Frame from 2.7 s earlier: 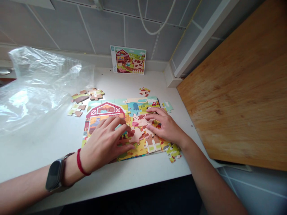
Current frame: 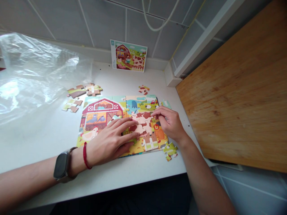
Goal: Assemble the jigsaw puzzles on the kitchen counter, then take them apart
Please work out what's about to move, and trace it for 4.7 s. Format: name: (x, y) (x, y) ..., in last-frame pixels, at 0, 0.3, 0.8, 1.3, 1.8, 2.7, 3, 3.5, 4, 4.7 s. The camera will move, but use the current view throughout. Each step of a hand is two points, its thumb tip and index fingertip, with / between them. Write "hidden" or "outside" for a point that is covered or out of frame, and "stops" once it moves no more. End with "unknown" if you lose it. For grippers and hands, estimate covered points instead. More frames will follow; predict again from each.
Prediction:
left hand: (131, 141)/(140, 136) (131, 140)/(140, 136) (133, 140)/(134, 130) (114, 119)/(114, 109) (118, 124)/(121, 114) (130, 135)/(133, 125) (133, 140)/(135, 123) (132, 138)/(136, 134) (131, 138)/(138, 137) (130, 137)/(136, 136)
right hand: (160, 115)/(152, 118) (159, 115)/(151, 118) (157, 115)/(150, 118) (146, 122)/(143, 120) (142, 130)/(140, 127) (147, 120)/(142, 120) (149, 118)/(144, 118) (149, 119)/(143, 118) (148, 120)/(143, 120) (147, 126)/(139, 126)

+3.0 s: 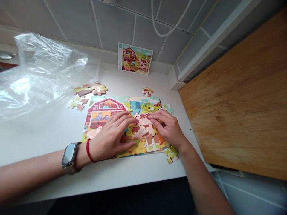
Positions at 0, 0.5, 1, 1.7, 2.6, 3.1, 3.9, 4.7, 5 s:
pink cow body puzzle piece: (139, 131) (141, 130) (141, 132) (141, 131) (142, 131) (141, 131) (142, 136) (142, 136) (140, 134)
left hand: (136, 140)/(138, 124) (136, 139)/(139, 135) (134, 138)/(141, 138) (133, 137)/(139, 137) (133, 137)/(138, 135) (133, 137)/(137, 136) (137, 142)/(139, 140) (137, 141)/(139, 133) (135, 139)/(138, 128)
right hand: (153, 119)/(148, 119) (152, 120)/(147, 120) (151, 121)/(147, 121) (150, 127)/(143, 127) (149, 127)/(142, 127) (158, 117)/(150, 117) (156, 118)/(149, 118) (155, 119)/(148, 119) (154, 120)/(148, 120)

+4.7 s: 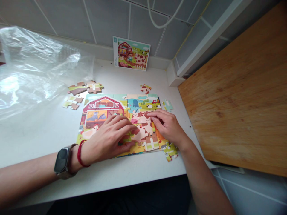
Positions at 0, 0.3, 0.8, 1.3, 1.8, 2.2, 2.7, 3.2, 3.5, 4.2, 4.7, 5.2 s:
left hand: (135, 141)/(137, 132) (133, 138)/(136, 127) (132, 138)/(136, 127) (132, 139)/(138, 127) (132, 141)/(142, 125) (132, 141)/(142, 126) (133, 142)/(143, 125) (133, 142)/(144, 125) (133, 141)/(143, 125) (133, 141)/(142, 124) stops
right hand: (153, 117)/(146, 117) (152, 118)/(146, 118) (152, 117)/(147, 117) (150, 133)/(156, 123) (147, 133)/(154, 124) (148, 132)/(155, 124) (148, 132)/(154, 125) (146, 133)/(155, 124) (142, 136)/(152, 127) (143, 136)/(153, 133) (157, 129)/(161, 128) (160, 132)/(163, 130)

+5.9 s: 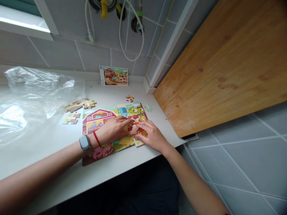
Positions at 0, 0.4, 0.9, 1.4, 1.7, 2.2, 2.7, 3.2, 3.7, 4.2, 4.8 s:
brown and green puzzle piece with white fence: (139, 141) (139, 141) (139, 141) (139, 141) (139, 141) (139, 141) (139, 141) (140, 140) (144, 138) (149, 133) (150, 132)
left hand: (132, 132)/(134, 124) (130, 130)/(133, 125) (131, 131)/(134, 130) (132, 137)/(139, 130) (132, 138)/(139, 130) (134, 140)/(140, 131) (134, 140)/(139, 131) (134, 140)/(139, 130) (132, 135)/(138, 126) (133, 136)/(137, 129) (134, 136)/(137, 131)
right hand: (137, 135)/(134, 127) (135, 135)/(134, 124) (137, 131)/(134, 125) (145, 129)/(141, 120) (147, 126)/(143, 125) (148, 125)/(144, 124) (150, 127)/(145, 123) (141, 145)/(140, 137) (153, 140)/(147, 135) (155, 137)/(150, 134) (152, 140)/(147, 134)

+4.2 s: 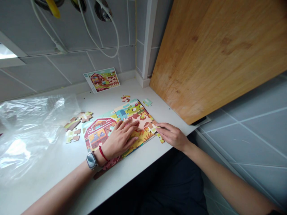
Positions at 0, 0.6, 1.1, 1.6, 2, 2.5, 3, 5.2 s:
left hand: (137, 137)/(140, 129) (138, 137)/(140, 131) (137, 138)/(139, 131) (137, 138)/(140, 130) (137, 137)/(139, 130) (118, 125)/(120, 126) (89, 169)/(90, 160) (116, 131)/(117, 127)
right hand: (161, 132)/(154, 131) (158, 136)/(151, 131) (156, 137)/(150, 131) (154, 138)/(147, 131) (156, 134)/(150, 128) (162, 126)/(156, 123) (162, 126)/(157, 126) (166, 112)/(162, 113)

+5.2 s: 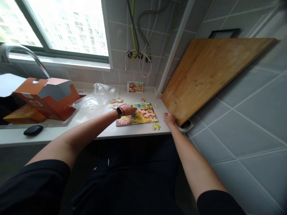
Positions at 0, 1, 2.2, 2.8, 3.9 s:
brown and yellow-green fence puzzle piece: (120, 100) (120, 100) (122, 94) (147, 111) (151, 117)
left hand: (133, 112)/(134, 111) (123, 106)/(124, 104) (126, 93)/(123, 96) (146, 112)/(143, 114) (142, 114)/(146, 111)
right hand: (165, 114)/(163, 115) (165, 114)/(164, 115) (165, 113)/(163, 115) (148, 112)/(146, 110) (152, 112)/(148, 114)

